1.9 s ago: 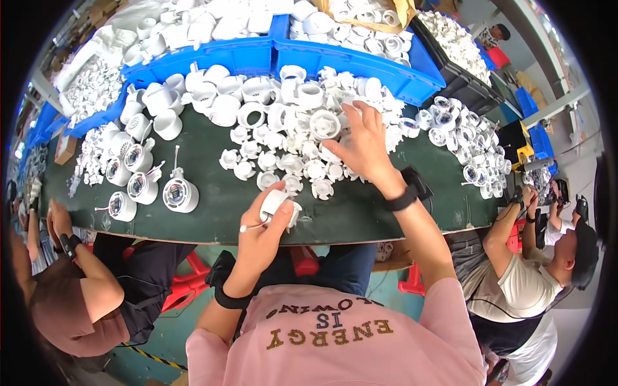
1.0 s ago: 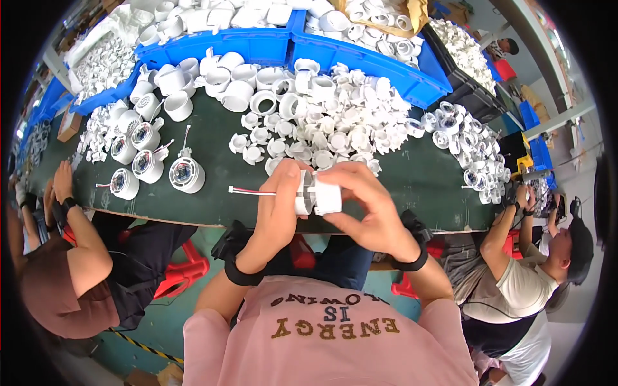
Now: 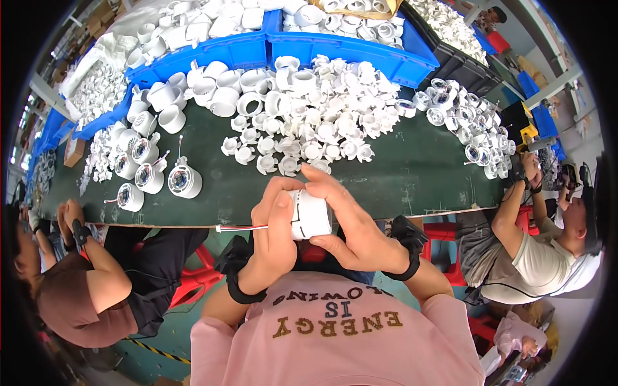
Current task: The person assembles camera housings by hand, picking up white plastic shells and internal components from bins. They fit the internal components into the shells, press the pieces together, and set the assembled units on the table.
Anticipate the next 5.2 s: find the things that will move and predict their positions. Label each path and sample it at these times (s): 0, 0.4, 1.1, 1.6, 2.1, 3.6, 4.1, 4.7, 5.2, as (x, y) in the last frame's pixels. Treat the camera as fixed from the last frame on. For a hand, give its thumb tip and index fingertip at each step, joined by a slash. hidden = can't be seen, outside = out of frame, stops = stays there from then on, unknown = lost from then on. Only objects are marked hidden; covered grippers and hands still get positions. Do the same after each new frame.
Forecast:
wired camera module: (295, 214) (297, 219) (342, 163) (335, 171) (333, 185) (198, 186) (199, 175) stops
white ring shell: (316, 213) (319, 216) (338, 150) (321, 168) (321, 182) hidden hidden hidden hidden
white cup housing: hidden hidden hidden (216, 86) (292, 170) (200, 191) (207, 183) stops
wired camera module: (406, 108) (406, 108) (406, 108) (406, 108) (406, 108) (406, 108) (416, 130) (418, 130) (419, 119)
left hand: (281, 195)/(302, 190) (285, 204)/(301, 194) (326, 198)/(311, 149) (226, 92)/(204, 83) (302, 199)/(288, 140) (197, 177)/(200, 178) (210, 192)/(202, 176) (373, 202)/(379, 184) (396, 147)/(403, 130)
right hand: (311, 236)/(308, 186) (313, 243)/(310, 188) (330, 168)/(344, 135) (326, 189)/(334, 152) (334, 191)/(324, 162) (415, 111)/(415, 94) (413, 132)/(417, 120) (421, 133)/(419, 119) (420, 121)/(417, 108)

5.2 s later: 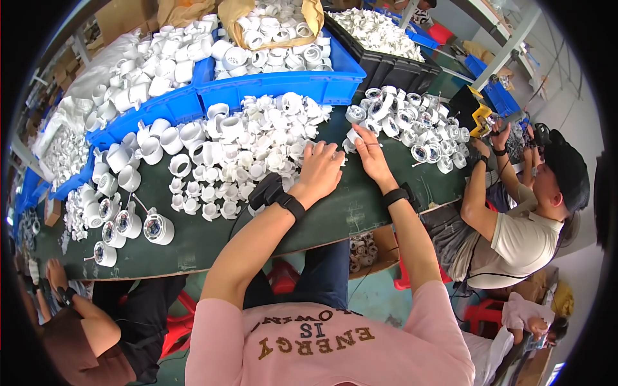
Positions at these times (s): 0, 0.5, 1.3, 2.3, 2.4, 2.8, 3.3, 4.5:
wired camera module: (355, 138) (355, 144) (352, 159) (212, 263) (213, 264) (229, 256) (227, 236) (225, 267)
white petal-shaped insert: hidden hidden (335, 163) (239, 252) (242, 252) (256, 247) hidden hidden
white ring shell: hidden hidden hidden hidden hidden (299, 101) (249, 216) (251, 254)
left hand: (337, 171)/(341, 153) (342, 170)/(342, 162) (339, 198)/(328, 158) (214, 235)/(239, 239) (217, 233)/(241, 238) (233, 225)/(257, 232) (224, 208)/(245, 207) (227, 240)/(241, 233)
right hand: (357, 140)/(353, 127) (349, 154)/(349, 135) (342, 167)/(349, 152) (303, 114)/(283, 96) (302, 117)/(287, 105) (297, 110)/(300, 88) (253, 240)/(248, 200) (259, 277)/(247, 236)

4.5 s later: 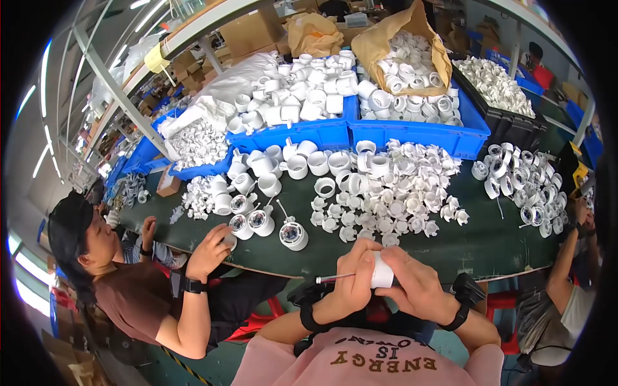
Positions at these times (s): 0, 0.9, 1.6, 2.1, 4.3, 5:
wired camera module: (371, 270) (422, 266) (433, 221) (403, 256) (304, 228) (297, 226)
white ring shell: (383, 269) (411, 260) (416, 222) (397, 265) hidden hidden
white cup housing: hidden (283, 123) (378, 231) (385, 279) (305, 236) (300, 235)
wired camera module: hidden hidden hidden hidden (464, 211) (451, 203)
left hand: (368, 253)/(378, 251) (298, 126)/(279, 123) (367, 233)/(371, 225) (373, 280)/(382, 270) (310, 239)/(302, 223) (392, 264)/(384, 232)
right hand: (381, 290)/(388, 253) (405, 277)/(418, 245) (429, 232)/(430, 199) (409, 276)/(392, 238) (466, 211)/(467, 195) (443, 209)/(450, 187)

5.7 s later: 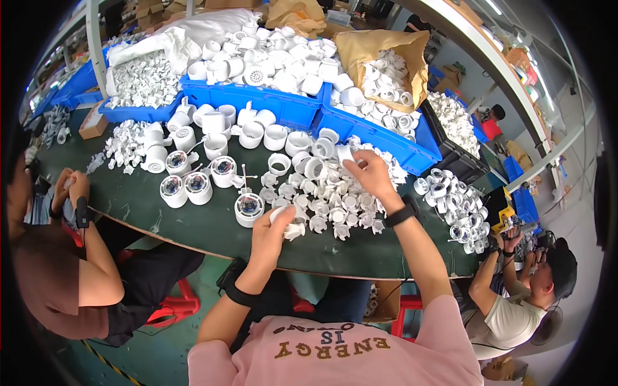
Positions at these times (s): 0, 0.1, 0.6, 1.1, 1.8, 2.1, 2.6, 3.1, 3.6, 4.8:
wired camera module: (281, 217) (289, 221) (322, 229) (332, 238) (334, 253) (324, 215) (366, 245) (355, 251) (361, 226) (333, 238)
white petal-shaped insert: (295, 229) (298, 229) (336, 229) hidden hidden hidden hidden hidden hidden hidden
white ring shell: (345, 155) (346, 174) (349, 231) (346, 242) (343, 257) (336, 221) (356, 234) (343, 248) (347, 223) hidden
white cup housing: hidden hidden hidden hidden hidden (262, 136) (262, 136) (238, 133) (348, 217) (332, 223)
left hand: (294, 211)/(300, 208) (288, 207)/(305, 209) (329, 215)/(329, 213) (337, 230)/(337, 219) (345, 254)/(340, 227) (329, 213)/(321, 202) (268, 166)/(257, 150) (244, 140)/(235, 133) (334, 233)/(336, 206) (336, 236)/(325, 210)
right hand: (345, 167)/(348, 163) (352, 179)/(349, 184) (353, 215)/(340, 216) (352, 222)/(339, 228) (352, 235)/(333, 228) (345, 232)/(348, 210) (359, 245)/(363, 225) (350, 260)/(353, 235) (361, 241)/(371, 206) (346, 264)/(362, 228)

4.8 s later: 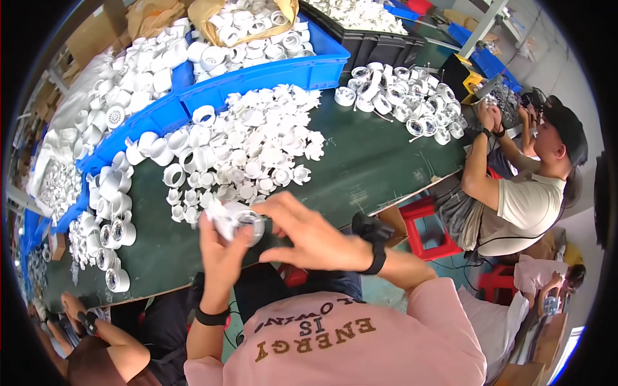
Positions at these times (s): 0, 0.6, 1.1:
wired camera module: (246, 228) (158, 251) (136, 244)
white cup housing: (227, 220) (165, 257) (142, 247)
brown paper bag of shells: (244, 19) (244, 19) (230, 2)
left hand: (246, 227)/(225, 203) (148, 249)/(133, 237) (228, 100)/(221, 73)
right hand: (267, 254)/(256, 211) (301, 110)/(292, 86) outside

